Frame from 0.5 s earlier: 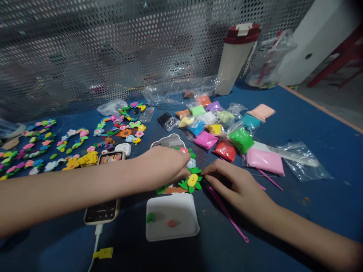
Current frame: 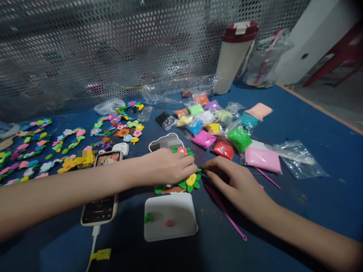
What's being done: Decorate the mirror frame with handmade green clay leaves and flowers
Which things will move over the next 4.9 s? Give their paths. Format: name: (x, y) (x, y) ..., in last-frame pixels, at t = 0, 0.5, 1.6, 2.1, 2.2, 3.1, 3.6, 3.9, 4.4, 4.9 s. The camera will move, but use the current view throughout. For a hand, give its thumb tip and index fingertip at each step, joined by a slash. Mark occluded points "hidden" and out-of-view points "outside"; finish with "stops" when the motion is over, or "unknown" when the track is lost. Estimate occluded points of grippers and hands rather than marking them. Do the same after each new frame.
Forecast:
mirror frame with clay flowers: (174, 165) (174, 165) (171, 168) (170, 168) (170, 168) (162, 169) stops
left hand: (186, 169)/(186, 171) (188, 172)/(188, 174) (146, 189)/(139, 197) (157, 199)/(141, 171) (158, 201)/(142, 163) (134, 180)/(133, 168) (155, 217)/(145, 226) (136, 221)/(154, 213) (149, 225)/(151, 228) (147, 212)/(152, 216)
right hand: (210, 173)/(204, 173) (209, 175)/(198, 169) (191, 175)/(192, 167) (202, 156)/(199, 151) (201, 159)/(197, 153) (195, 163)/(196, 156) (202, 158)/(203, 156) (203, 159)/(204, 155) (200, 162)/(200, 161) (200, 164)/(199, 164)

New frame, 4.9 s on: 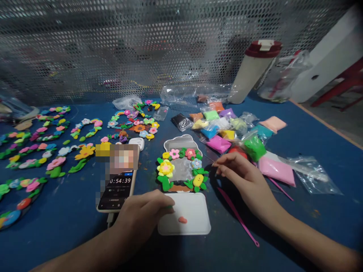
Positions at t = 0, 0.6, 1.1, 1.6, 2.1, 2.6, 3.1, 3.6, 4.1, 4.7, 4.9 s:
green clay leaf: hidden hidden hidden (204, 192) (198, 207) (202, 198) (204, 195) hidden hidden hidden hidden
left hand: (169, 203)/(171, 208) (202, 215)/(195, 230) (202, 237)/(192, 248) (179, 208)/(183, 209) (188, 204)/(188, 217) (172, 245)/(185, 222) (165, 221)/(181, 211) (173, 215)/(180, 210) (170, 216)/(176, 218) (174, 220)/(175, 215) (175, 221)/(176, 216)
right hand: (220, 165)/(219, 165) (203, 216)/(199, 214) (208, 237)/(197, 243) (203, 194)/(203, 189) (200, 211)/(196, 210) (207, 202)/(196, 198) (208, 198)/(199, 197) (202, 204)/(200, 207) (207, 201)/(201, 201) (203, 215)/(204, 217) (205, 211)/(195, 210)

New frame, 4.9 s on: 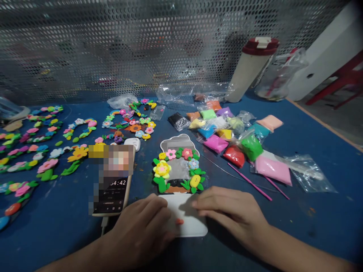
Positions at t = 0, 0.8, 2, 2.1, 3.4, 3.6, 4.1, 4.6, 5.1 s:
green clay leaf: hidden hidden (194, 195) (190, 182) (185, 189) (186, 198) (187, 193) (189, 187) (191, 190)
left hand: (170, 225)/(172, 219) (165, 225)/(170, 227) (186, 212)/(177, 224) (183, 203)/(174, 209) (186, 189)/(192, 188) (187, 193)/(192, 196) (190, 202)/(202, 197) (191, 188)/(194, 181) (191, 191)/(197, 184)
right hand: (201, 214)/(191, 214) (202, 208)/(193, 211) (195, 196)/(190, 198) (191, 185)/(189, 189) (196, 183)/(198, 203) (199, 199)/(192, 203) (188, 206)/(183, 203) (192, 206)/(186, 194) (192, 196)/(191, 201)

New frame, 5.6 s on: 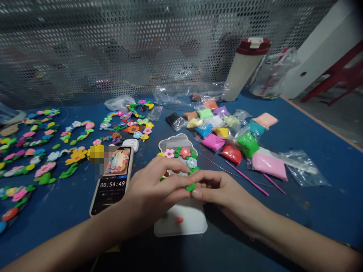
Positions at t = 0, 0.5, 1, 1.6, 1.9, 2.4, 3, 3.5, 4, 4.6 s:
green clay leaf: (191, 187) (192, 190) (190, 185) (190, 188) (190, 196) (191, 208) (189, 208) (186, 204) stops
pink sculpting knife with loop end: (252, 240) (252, 240) (252, 240) (252, 240) (252, 240) (252, 240) (224, 191) (195, 207) stops
left hand: (187, 187)/(194, 179) (185, 188)/(200, 181) (186, 188)/(195, 180) (185, 188)/(192, 181) (188, 206)/(200, 200) (191, 207)/(191, 206) (187, 205)/(188, 206) (183, 204)/(187, 201) (183, 203)/(172, 210) (187, 205)/(168, 211)
right hand: (190, 194)/(185, 189) (192, 195)/(189, 193) (189, 187)/(191, 191) (191, 189)/(190, 192) (192, 205)/(190, 211) (227, 203)/(226, 197) (242, 197)/(228, 200) (203, 203)/(199, 207) (200, 202)/(197, 205) (197, 202)/(196, 207)

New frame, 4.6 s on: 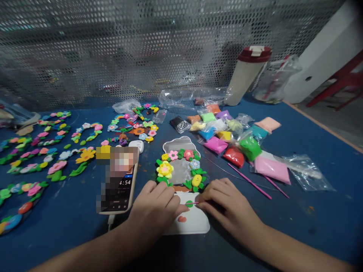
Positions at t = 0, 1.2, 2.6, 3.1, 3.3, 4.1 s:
pink sculpting knife with loop end: (196, 203) (197, 201) (199, 201) (202, 193) (205, 193) (217, 209)
left hand: (190, 204)/(172, 209) (185, 212)/(175, 217) (191, 206)/(185, 203) (199, 210)/(179, 202) (199, 218)/(181, 201) (190, 201)/(191, 202)
right hand: (200, 201)/(199, 206) (203, 203)/(197, 207) (210, 203)/(200, 204) (210, 200)/(204, 202) (209, 197)/(207, 196) (201, 196)/(200, 204)

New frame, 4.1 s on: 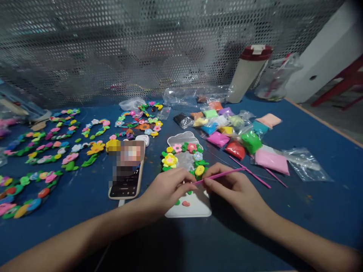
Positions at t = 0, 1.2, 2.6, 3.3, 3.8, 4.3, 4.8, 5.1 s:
pink sculpting knife with loop end: (218, 175) (215, 193) (215, 190) (215, 190) (215, 191) (215, 180) (215, 183) (214, 183)
left hand: (193, 185)/(194, 187) (184, 192)/(188, 186) (187, 191)/(183, 192) (188, 189)/(187, 186) (188, 190)/(188, 187) (190, 190)/(184, 191) (190, 191)/(187, 189) (192, 195)/(185, 186)
right hand: (204, 180)/(203, 187) (201, 194)/(192, 195) (201, 191)/(192, 193) (200, 189)/(193, 192) (199, 191)/(193, 194) (202, 182)/(197, 189) (201, 185)/(195, 191) (200, 186)/(194, 190)

